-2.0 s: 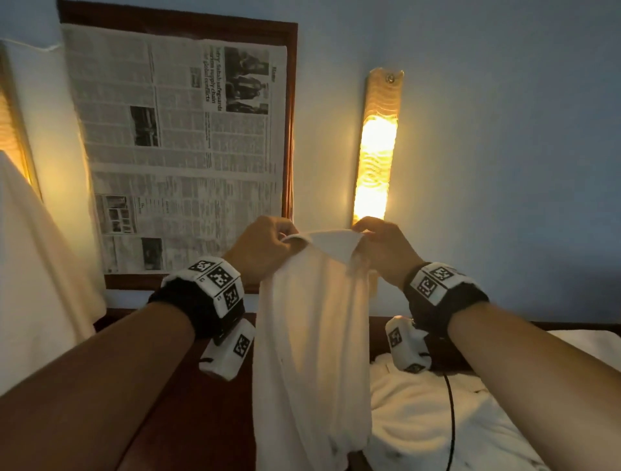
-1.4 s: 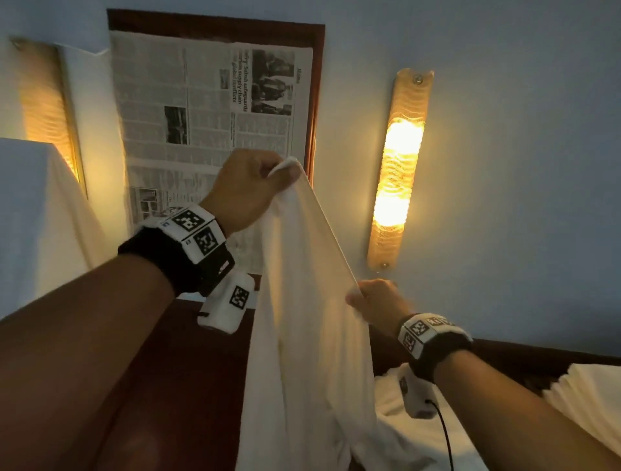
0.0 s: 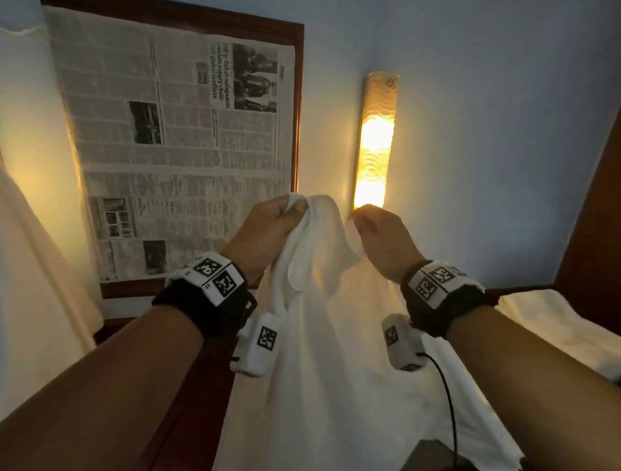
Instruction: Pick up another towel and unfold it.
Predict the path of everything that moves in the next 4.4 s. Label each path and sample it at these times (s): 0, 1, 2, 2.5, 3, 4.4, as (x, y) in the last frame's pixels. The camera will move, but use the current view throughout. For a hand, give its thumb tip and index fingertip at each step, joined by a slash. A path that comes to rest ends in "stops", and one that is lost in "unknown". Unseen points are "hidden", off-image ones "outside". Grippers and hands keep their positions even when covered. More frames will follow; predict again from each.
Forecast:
white towel: (330, 350) (415, 349) (394, 353) (322, 349) (331, 387) (334, 431)
left hand: (302, 201)/(316, 213) (375, 205)/(386, 218) (367, 206)/(373, 220) (317, 177)/(320, 198) (306, 225)/(316, 248) (317, 231)/(327, 253)
right hand: (358, 219)/(350, 225) (439, 278)/(442, 290) (388, 213)/(407, 222) (382, 297)/(381, 299) (338, 228)/(336, 240) (346, 245)/(368, 262)

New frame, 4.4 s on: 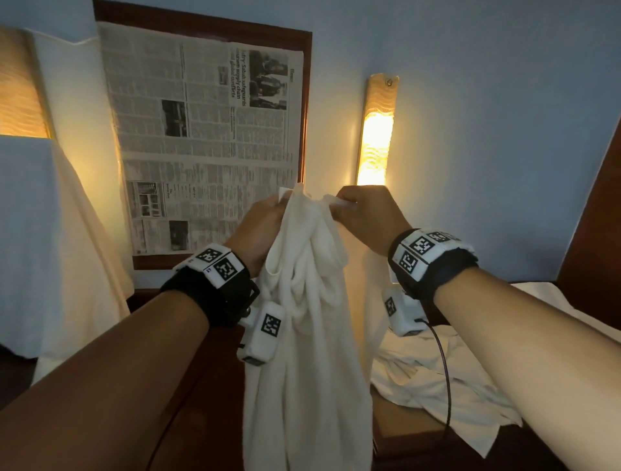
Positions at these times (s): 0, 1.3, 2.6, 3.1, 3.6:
white towel: (309, 340) (342, 278) (324, 200) (313, 240) (272, 301)
left hand: (302, 195)/(309, 212) (293, 102)/(307, 118) (334, 39)/(291, 61) (299, 107)/(309, 124) (289, 145)/(299, 163)
right hand: (325, 207)/(341, 221) (340, 93)/(340, 105) (331, 60)/(321, 69) (308, 94)/(310, 102) (308, 172)/(311, 175)

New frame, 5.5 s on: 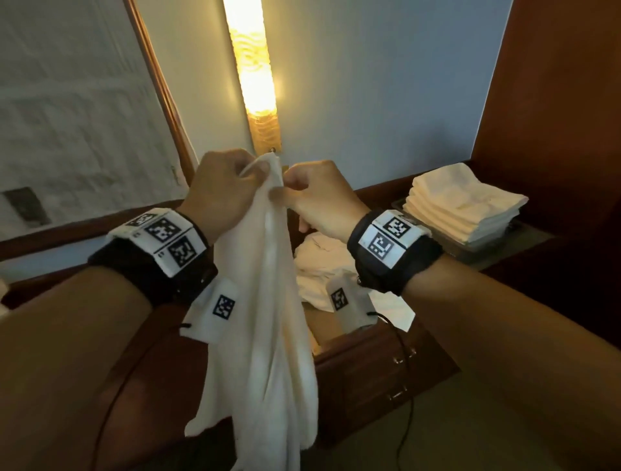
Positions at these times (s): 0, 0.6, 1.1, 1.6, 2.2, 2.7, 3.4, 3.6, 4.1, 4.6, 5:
white towel: (264, 320) (260, 296) (258, 317) (208, 278) (164, 221) (133, 186) (104, 169) (109, 173) (105, 181) (119, 205) (61, 281)
right hand: (273, 188)/(279, 199) (340, 294)/(348, 307) (343, 268)/(340, 262) (181, 121)/(193, 142) (135, 50)/(121, 51) outside outside outside outside outside (44, 159)/(39, 161)

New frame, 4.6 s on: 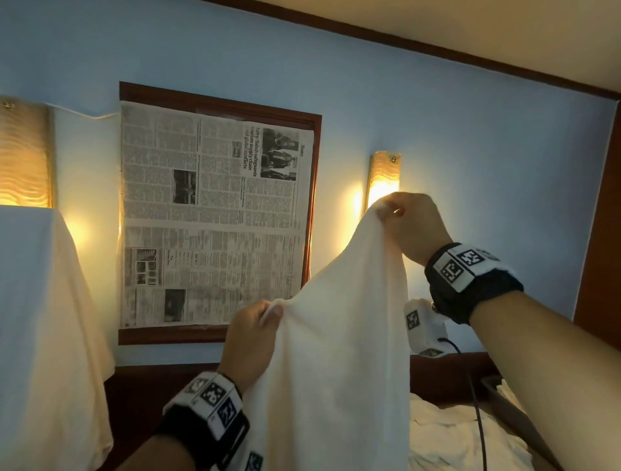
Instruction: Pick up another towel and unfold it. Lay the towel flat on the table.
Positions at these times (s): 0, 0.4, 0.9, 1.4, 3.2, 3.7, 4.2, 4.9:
white towel: (340, 359) (291, 425) (256, 409) (190, 438) hidden hidden outside outside
left hand: (279, 304)/(278, 327) (298, 286)/(297, 298) (209, 437)/(208, 446) (17, 332)/(28, 336) unknown
right hand: (385, 207)/(373, 205) (307, 313)/(297, 311) (288, 245)/(281, 240) (319, 270)/(314, 269) unknown

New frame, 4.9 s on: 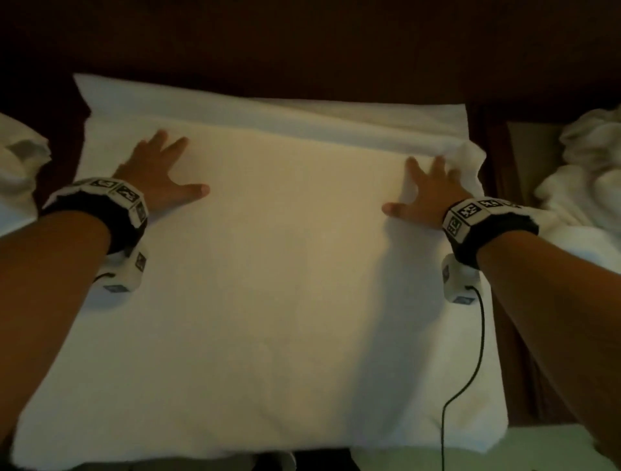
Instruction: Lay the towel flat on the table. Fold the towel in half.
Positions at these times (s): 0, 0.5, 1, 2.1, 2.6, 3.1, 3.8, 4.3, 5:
white towel: (277, 272) (272, 276) (282, 253) (266, 299) (268, 324) (275, 289) (277, 235) (260, 310) (265, 306)
left hand: (206, 189)/(181, 137) (195, 268)/(161, 219) (204, 201)/(169, 158) outside/(167, 414) outside (75, 338)/(100, 341) (176, 286)/(156, 245) (163, 411)/(133, 357) (261, 399)/(258, 335)
right hand: (384, 209)/(412, 158) (382, 303)/(416, 231) (382, 233)/(412, 175) (435, 442)/(408, 390) (477, 456)/(451, 421) (481, 343)/(461, 337) (419, 258)/(422, 225) (385, 390)/(409, 335) (295, 383)/(302, 321)

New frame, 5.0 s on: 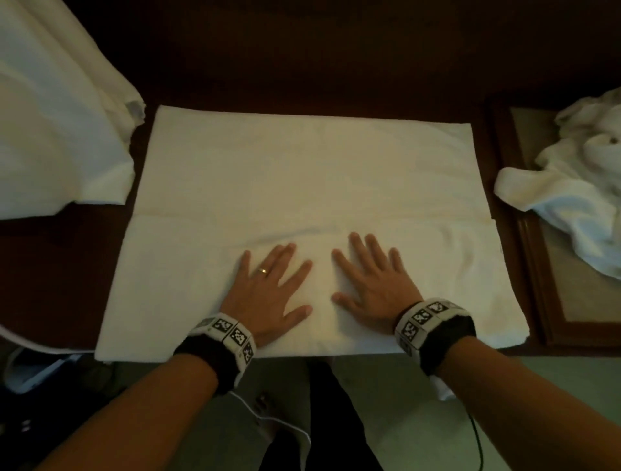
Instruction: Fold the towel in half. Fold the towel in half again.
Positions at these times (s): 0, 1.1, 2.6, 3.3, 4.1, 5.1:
white towel: (312, 231) (309, 244) (322, 228) (315, 274) (310, 273) (318, 247)
left hand: (308, 304)/(304, 259) (256, 330)/(235, 279) (227, 141)/(231, 127) (191, 319)/(194, 296) (267, 338)/(284, 305) (235, 307)/(222, 265)
right hand: (336, 292)/(341, 247) (392, 319)/(401, 277) (423, 141)/(429, 129) (468, 302)/(468, 285) (429, 331)/(413, 294) (317, 305)/(289, 269)

